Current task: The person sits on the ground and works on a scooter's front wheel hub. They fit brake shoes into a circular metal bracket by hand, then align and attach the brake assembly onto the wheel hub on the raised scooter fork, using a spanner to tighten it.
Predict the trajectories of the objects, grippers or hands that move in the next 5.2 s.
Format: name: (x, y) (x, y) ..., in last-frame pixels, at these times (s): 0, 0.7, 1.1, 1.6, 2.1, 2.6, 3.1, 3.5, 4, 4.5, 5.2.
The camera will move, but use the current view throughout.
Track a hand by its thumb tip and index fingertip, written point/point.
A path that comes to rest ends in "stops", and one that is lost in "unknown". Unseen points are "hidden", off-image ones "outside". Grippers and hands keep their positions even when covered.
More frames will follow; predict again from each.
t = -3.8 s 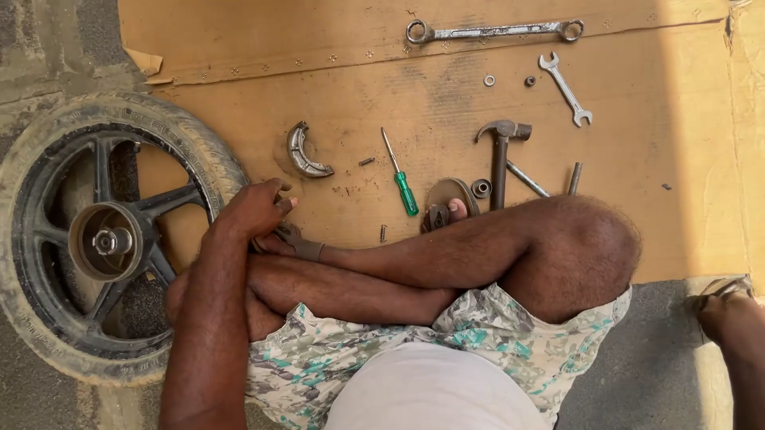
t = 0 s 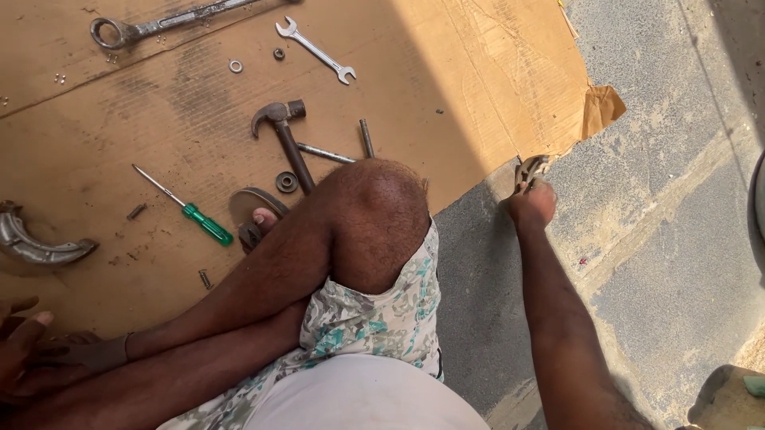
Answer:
curved metal brake shoe: (33, 248) (33, 248) (33, 248) (33, 248) (77, 254) (89, 270) (84, 281) (88, 287) (92, 291) (32, 268) (9, 281)
curved metal brake shoe: (530, 170) (205, 173) (188, 254) (214, 266) (214, 266) (205, 264) (180, 260) (177, 235) (155, 249) stops
small coil spring: (136, 211) (136, 211) (136, 211) (136, 211) (151, 218) hidden hidden hidden (115, 190) (36, 217) outside
right hand: (522, 185)/(531, 186) (241, 179)/(251, 174) (224, 255)/(228, 250) (211, 220)/(199, 213) (198, 217)/(196, 212) (217, 233)/(211, 234) (213, 268)/(222, 247) (201, 221)/(198, 206) (167, 179)/(169, 167) (109, 210)/(115, 199) (101, 234)/(105, 217)

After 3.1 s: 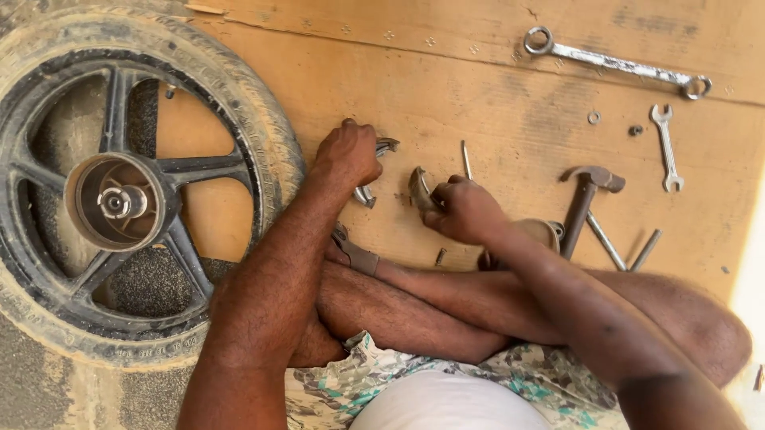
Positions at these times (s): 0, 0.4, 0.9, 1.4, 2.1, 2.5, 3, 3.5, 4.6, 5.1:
curved metal brake shoe: (368, 170) (363, 174) (362, 178) (416, 164) (421, 173) (428, 164) (420, 166) (416, 171) (422, 166) (444, 204)
curved metal brake shoe: (421, 193) (441, 176) (440, 184) (440, 184) (440, 184) (440, 184) (440, 184) (440, 184) (433, 160) (498, 158)
small coil spring: hidden hidden (474, 127) (468, 135) (448, 137) (445, 146) (444, 156) (452, 162) (453, 161) (487, 198)
left hand: (368, 165)/(360, 145) (363, 165)/(356, 142) (366, 165)/(360, 145) (422, 153)/(416, 134) (434, 155)/(432, 133) (447, 150)/(440, 137) (445, 158)/(424, 155) (439, 162)/(417, 160) (431, 157)/(424, 143) (454, 174)/(450, 146)
right hand: (434, 217)/(448, 202) (456, 174)/(457, 158) (479, 130)/(486, 120) (461, 142)/(467, 134) (446, 158)/(457, 147) (454, 155)/(457, 145) (451, 161)/(455, 149) (449, 165)/(456, 152) (436, 169)/(452, 143) (502, 153)/(511, 123)

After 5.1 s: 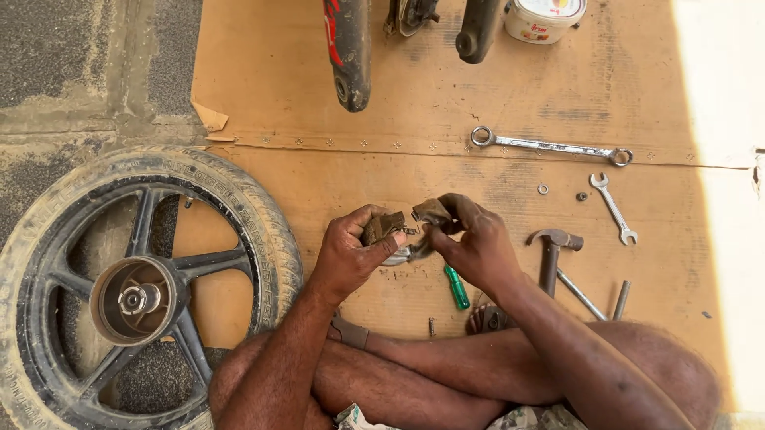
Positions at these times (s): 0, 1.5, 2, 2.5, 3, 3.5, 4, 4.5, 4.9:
curved metal brake shoe: (381, 235) (393, 229) (392, 227) (392, 227) (391, 227) (390, 232) (382, 256) (378, 265) (373, 270)
curved metal brake shoe: (430, 225) (431, 231) (432, 232) (431, 235) (432, 236) (435, 237) (438, 247) (437, 248) (436, 253)
left hand: (400, 235)/(397, 220) (411, 225)/(407, 215) (407, 222)/(406, 216) (408, 223)/(405, 215) (407, 224)/(404, 216) (406, 226)/(403, 221) (403, 218)/(405, 222) (397, 210)/(405, 222) (394, 213)/(401, 226)
right hand: (432, 221)/(435, 204) (422, 232)/(433, 220) (422, 231)/(434, 214) (419, 234)/(429, 223) (421, 235)/(431, 224) (422, 237)/(433, 223) (430, 239)/(434, 231) (426, 234)/(429, 233) (426, 234)/(427, 237)

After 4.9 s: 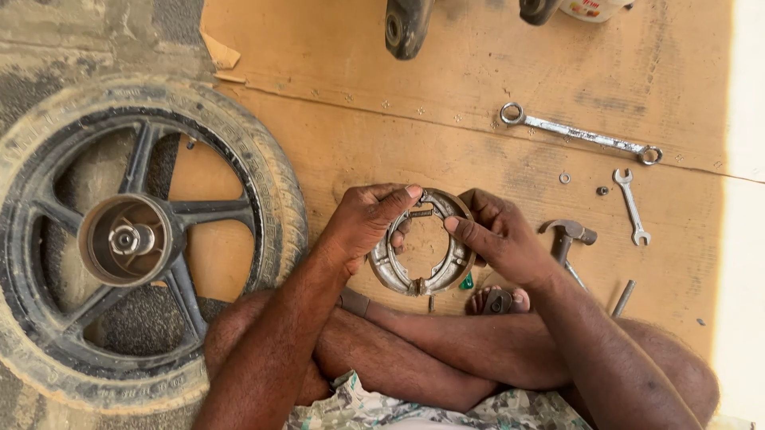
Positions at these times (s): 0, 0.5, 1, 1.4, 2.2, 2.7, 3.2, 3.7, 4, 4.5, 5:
curved metal brake shoe: (382, 251) (373, 236) (346, 205) (361, 196) (387, 234) (389, 245) (391, 247) (393, 252) (394, 243) (413, 227) (463, 253)
curved metal brake shoe: (459, 239) (438, 218) (386, 169) (406, 159) (436, 190) (439, 197) (441, 199) (441, 201) (436, 193) (427, 159) (412, 210)
small coil spring: (421, 213) (405, 195) hidden hidden (407, 186) (412, 195) (414, 197) (418, 202) (411, 193) (399, 180) (421, 250)
small coil spring: (430, 303) (430, 303) (430, 303) (439, 303) (414, 207) (399, 219) (398, 222) (407, 228) (417, 222) (452, 187) (474, 202)
left hand: (416, 188)/(421, 198) (413, 195)/(411, 195) (359, 151)/(347, 158) (354, 138)/(355, 149) (401, 169)/(402, 187) (410, 177)/(410, 196) (413, 179)/(412, 200) (418, 186)/(415, 205) (413, 183)/(411, 201) (387, 168)/(398, 180) (407, 167)/(401, 166)
right hand: (452, 219)/(450, 217) (453, 224)/(452, 201) (461, 265)/(465, 259) (439, 303)/(436, 303) (430, 240)/(426, 224) (429, 247)/(422, 232) (431, 248)/(422, 238) (445, 258)/(422, 241) (441, 239)/(431, 224) (440, 207)/(424, 213) (460, 210)/(459, 214)

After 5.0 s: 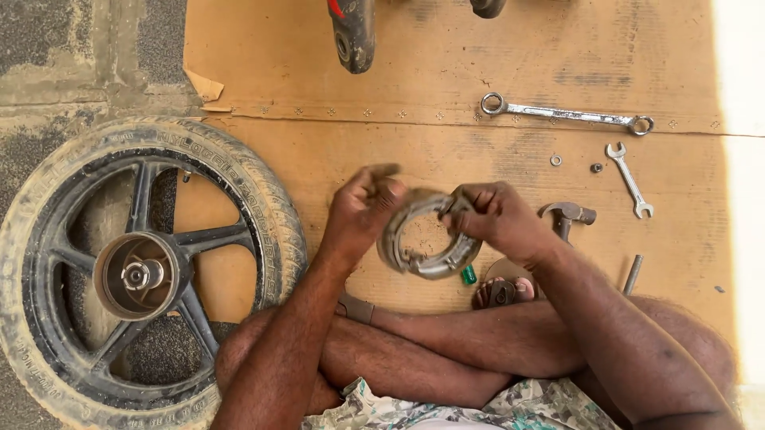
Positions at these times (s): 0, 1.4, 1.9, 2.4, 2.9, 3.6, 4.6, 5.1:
curved metal brake shoe: (454, 253) (456, 249) (456, 251) (458, 239) (464, 216) (471, 216) (482, 231) (463, 225)
curved metal brake shoe: (403, 217) (394, 243) (395, 246) (396, 244) (392, 229) (398, 227) (400, 237) (400, 234)
small coil spring: (415, 254) (417, 264) (420, 267) (420, 262) (424, 250) (431, 251) (439, 262) (430, 251)
small coil spring: (445, 211) (424, 215) (422, 218) (425, 211) (422, 196) (431, 203) (436, 215) (428, 207)
left hand: (392, 180)/(390, 177) (410, 185)/(409, 225) (411, 189)/(412, 230) (412, 188)/(416, 221) (397, 176)/(415, 199) (412, 181)/(426, 193) (410, 190)/(430, 212) (427, 190)/(428, 200)
right hand: (447, 214)/(448, 217) (436, 217)/(434, 216) (432, 216)/(433, 219) (442, 205)/(433, 204) (481, 173)/(439, 190) (476, 176)/(434, 195) (482, 185)/(449, 213) (475, 174)/(436, 203)

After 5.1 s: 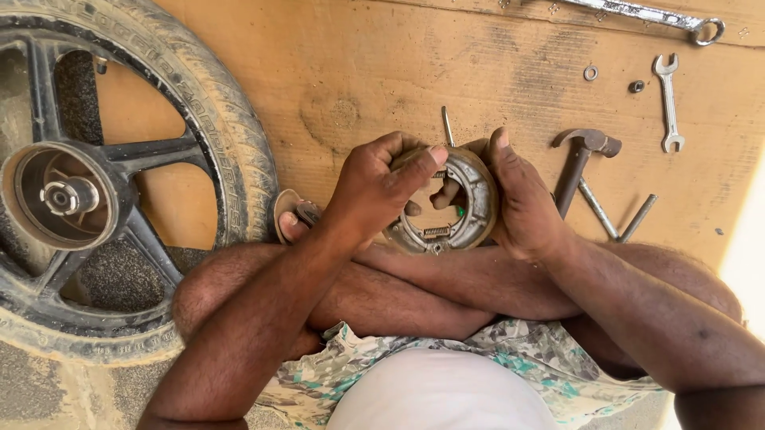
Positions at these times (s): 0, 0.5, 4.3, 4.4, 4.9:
curved metal brake shoe: (480, 201) (476, 220) outside stops
curved metal brake shoe: (400, 209) (412, 231) outside stops
small coil spring: (436, 232) (437, 240) outside stops
small coil spring: (439, 174) hidden outside stops
left hand: (442, 156)/(439, 163) (451, 158)/(437, 170) outside (764, 365)/(755, 316) unknown

